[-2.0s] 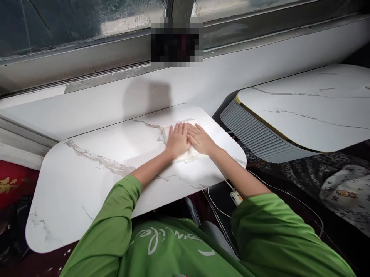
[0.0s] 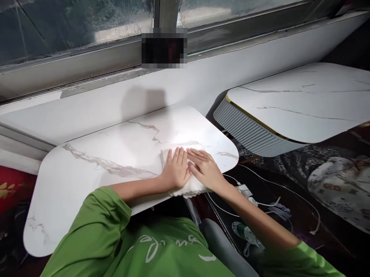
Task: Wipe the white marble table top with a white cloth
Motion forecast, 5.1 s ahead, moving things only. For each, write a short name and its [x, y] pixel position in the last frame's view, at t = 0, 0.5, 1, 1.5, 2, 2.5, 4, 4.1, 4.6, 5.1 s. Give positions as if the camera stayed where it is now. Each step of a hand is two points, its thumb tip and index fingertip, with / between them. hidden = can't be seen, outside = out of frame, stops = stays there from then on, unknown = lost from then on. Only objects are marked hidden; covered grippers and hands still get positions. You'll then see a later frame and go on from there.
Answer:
white cloth: [184, 169] [162, 142] [151, 149] [139, 182] [123, 138] [111, 197] [51, 207] [57, 192] [72, 158] [101, 207]
left hand: [188, 169]/[185, 153] [162, 135]/[164, 125] [151, 143]/[150, 132] [140, 177]/[140, 161] [121, 133]/[123, 124] [112, 193]/[113, 176] [50, 203]/[53, 188] [53, 187]/[58, 175] [68, 151]/[72, 145] [103, 202]/[105, 183]
right hand: [189, 163]/[179, 155] [165, 132]/[160, 128] [153, 140]/[147, 133] [141, 177]/[133, 164] [124, 133]/[122, 127] [114, 194]/[109, 181] [50, 208]/[48, 194] [55, 190]/[54, 178] [72, 153]/[69, 147] [106, 204]/[98, 191]

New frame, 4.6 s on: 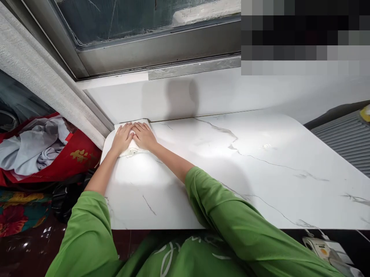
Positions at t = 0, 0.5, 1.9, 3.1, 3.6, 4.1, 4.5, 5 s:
white cloth: [133, 139] [172, 203] [233, 189] [274, 198] [247, 141] [236, 127] [309, 171] [327, 182]
left hand: [133, 132]/[135, 126] [172, 198]/[177, 178] [242, 188]/[243, 167] [293, 199]/[294, 176] [253, 135]/[255, 122] [241, 118]/[244, 109] [329, 166]/[329, 146] [353, 175]/[344, 152]
right hand: [135, 134]/[132, 127] [177, 202]/[167, 183] [244, 187]/[232, 168] [296, 199]/[280, 174] [258, 135]/[245, 125] [247, 118]/[234, 112] [329, 165]/[310, 148] [353, 172]/[327, 155]

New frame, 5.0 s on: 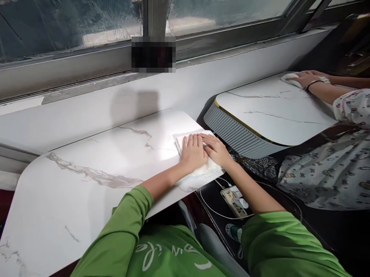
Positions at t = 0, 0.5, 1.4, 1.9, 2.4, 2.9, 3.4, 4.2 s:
white cloth: [198, 157] [180, 126] [193, 142] [193, 170] [165, 127] [164, 137] [162, 188] [138, 138]
left hand: [204, 149]/[199, 135] [181, 120]/[180, 113] [196, 137]/[191, 126] [195, 165]/[193, 150] [164, 120]/[166, 115] [165, 132]/[164, 123] [161, 180]/[164, 165] [136, 128]/[138, 123]
right hand: [205, 147]/[194, 139] [182, 118]/[176, 116] [198, 135]/[189, 131] [199, 163]/[188, 152] [170, 121]/[163, 116] [168, 132]/[162, 127] [164, 183]/[155, 172] [135, 133]/[134, 124]

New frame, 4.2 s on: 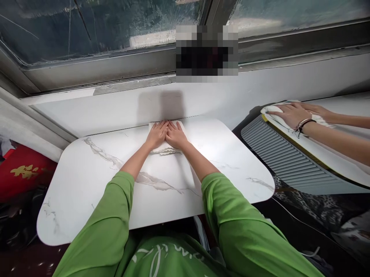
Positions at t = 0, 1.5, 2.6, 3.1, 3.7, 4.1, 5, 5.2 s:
white cloth: [166, 138] [143, 143] [109, 150] [89, 180] [82, 164] [90, 160] [116, 193] [126, 179]
left hand: [166, 128]/[168, 122] [141, 134]/[145, 129] [106, 144]/[111, 136] [86, 179]/[91, 163] [78, 158]/[84, 148] [86, 156]/[90, 146] [112, 187]/[114, 171] [123, 171]/[124, 158]
right hand: [164, 131]/[164, 122] [139, 139]/[139, 129] [108, 147]/[106, 138] [87, 181]/[88, 167] [79, 160]/[83, 148] [88, 158]/[88, 147] [114, 191]/[109, 175] [125, 174]/[120, 162]

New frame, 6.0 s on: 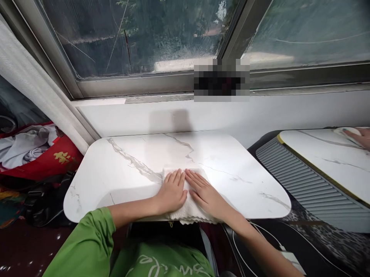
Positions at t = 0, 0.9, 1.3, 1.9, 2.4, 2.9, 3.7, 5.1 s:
white cloth: [186, 194] [193, 149] [221, 176] [249, 184] [223, 145] [221, 148] [211, 182] [177, 179]
left hand: [187, 190]/[185, 174] [194, 142]/[189, 132] [228, 174]/[218, 158] [257, 180]/[248, 162] [225, 141]/[220, 132] [224, 144]/[220, 135] [213, 178]/[210, 163] [176, 175]/[176, 162]
right hand: [190, 190]/[182, 173] [195, 140]/[190, 135] [225, 168]/[216, 159] [255, 174]/[244, 162] [226, 139]/[219, 133] [226, 142]/[218, 136] [214, 175]/[208, 162] [178, 173]/[173, 160]

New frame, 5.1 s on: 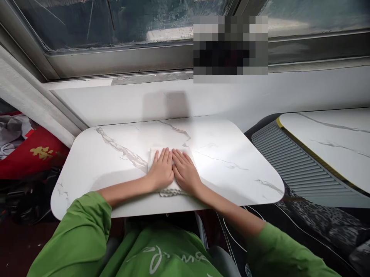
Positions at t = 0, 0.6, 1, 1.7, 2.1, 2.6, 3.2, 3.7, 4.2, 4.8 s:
white cloth: [172, 171] [158, 139] [157, 177] [134, 153] [131, 140] [90, 193] [99, 145] [113, 174] [130, 153] [149, 155]
left hand: [172, 167]/[171, 152] [158, 134]/[158, 125] [157, 174]/[157, 159] [132, 151]/[133, 140] [126, 136]/[128, 127] [86, 190]/[89, 172] [98, 138]/[101, 130] [110, 170]/[113, 155] [126, 148]/[130, 137] [150, 149]/[147, 137]
right hand: [173, 165]/[168, 151] [161, 133]/[157, 126] [160, 173]/[156, 159] [134, 149]/[130, 140] [129, 134]/[126, 127] [87, 190]/[86, 173] [98, 139]/[100, 131] [111, 172]/[112, 157] [127, 149]/[130, 137] [152, 152]/[147, 139]

